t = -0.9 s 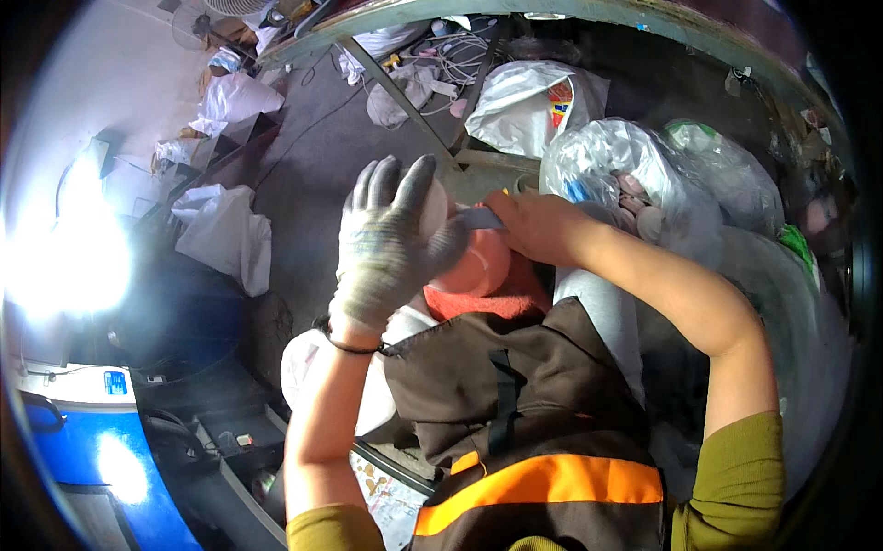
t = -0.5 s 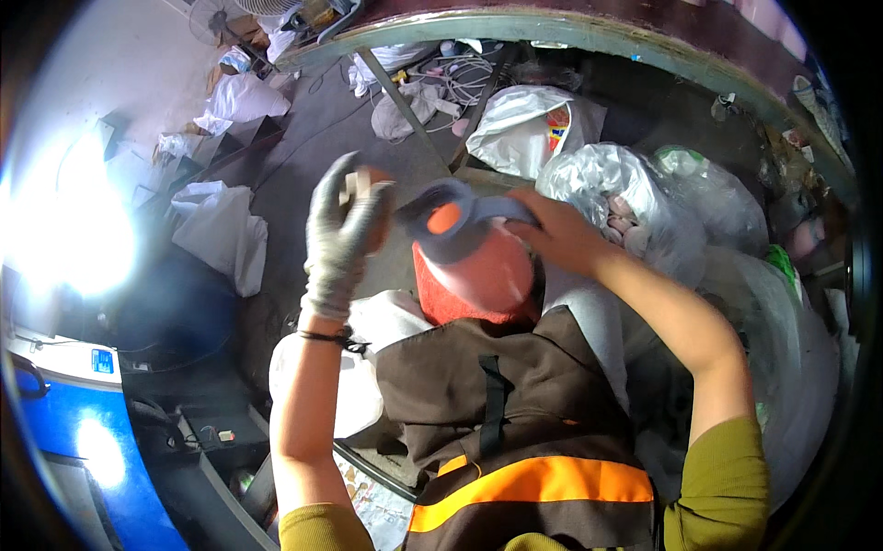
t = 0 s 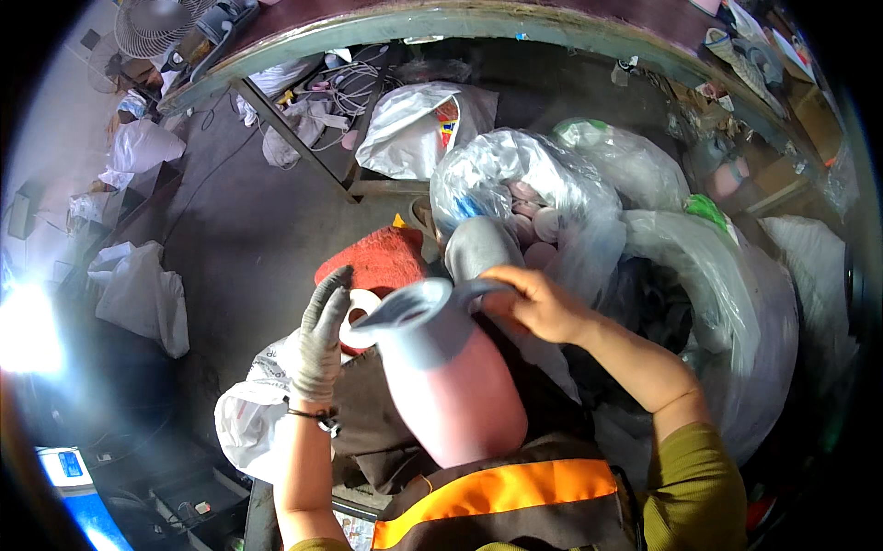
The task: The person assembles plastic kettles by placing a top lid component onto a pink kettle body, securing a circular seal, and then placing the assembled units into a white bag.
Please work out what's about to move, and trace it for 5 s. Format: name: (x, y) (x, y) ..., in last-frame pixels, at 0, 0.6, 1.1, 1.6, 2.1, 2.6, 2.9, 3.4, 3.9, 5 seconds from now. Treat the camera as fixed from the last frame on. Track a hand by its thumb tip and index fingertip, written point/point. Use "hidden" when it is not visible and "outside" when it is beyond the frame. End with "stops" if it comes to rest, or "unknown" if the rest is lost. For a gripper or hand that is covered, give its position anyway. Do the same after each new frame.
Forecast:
pink kettle with grey handle: (444, 375) (359, 448) (432, 366) (417, 426) (392, 401) (380, 397) (395, 444) (312, 315) outside hidden
pink lid with grey lever: hidden hidden (485, 277) (463, 405) (424, 355) (416, 343) (441, 437) (266, 161) outside hidden
left hand: (346, 296)/(356, 279) (311, 357)/(314, 339) (397, 380)/(390, 359) (407, 405)/(406, 382) (399, 431)/(402, 422) (373, 394)/(366, 371) (377, 426)/(377, 404) (309, 426)/(330, 400) (352, 202)/(365, 192) (249, 254)/(276, 227)
right hand: (482, 311)/(467, 301) (536, 237)/(541, 217) (504, 307)/(499, 237) (475, 434)/(436, 401) (456, 415)/(403, 328) (440, 391)/(412, 314) (488, 503)/(410, 458) (423, 331)/(416, 169) outside (514, 212)/(520, 172)

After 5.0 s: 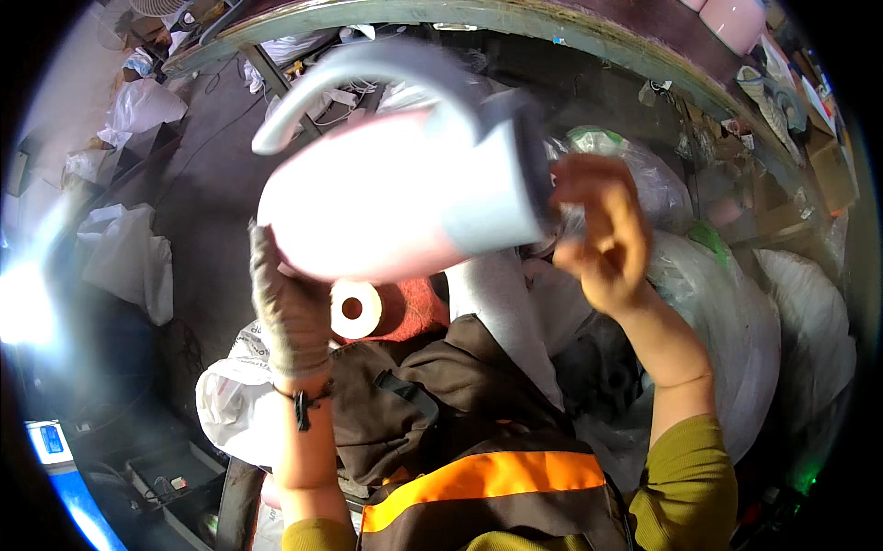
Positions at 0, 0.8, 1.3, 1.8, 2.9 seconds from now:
pink kettle with grey handle: (400, 193) (387, 269) (360, 316) (343, 302) (372, 298)
pink lid with grey lever: hidden (508, 258) (485, 292) hidden (520, 272)
left hand: (247, 240)/(278, 211) (274, 291)/(291, 277) (266, 347)/(278, 334) (272, 371)/(268, 343) (248, 295)/(281, 280)
right hand: (540, 232)/(552, 191) (527, 228)/(508, 203) (488, 269)/(452, 248) (476, 230)/(453, 208) (512, 297)/(509, 196)

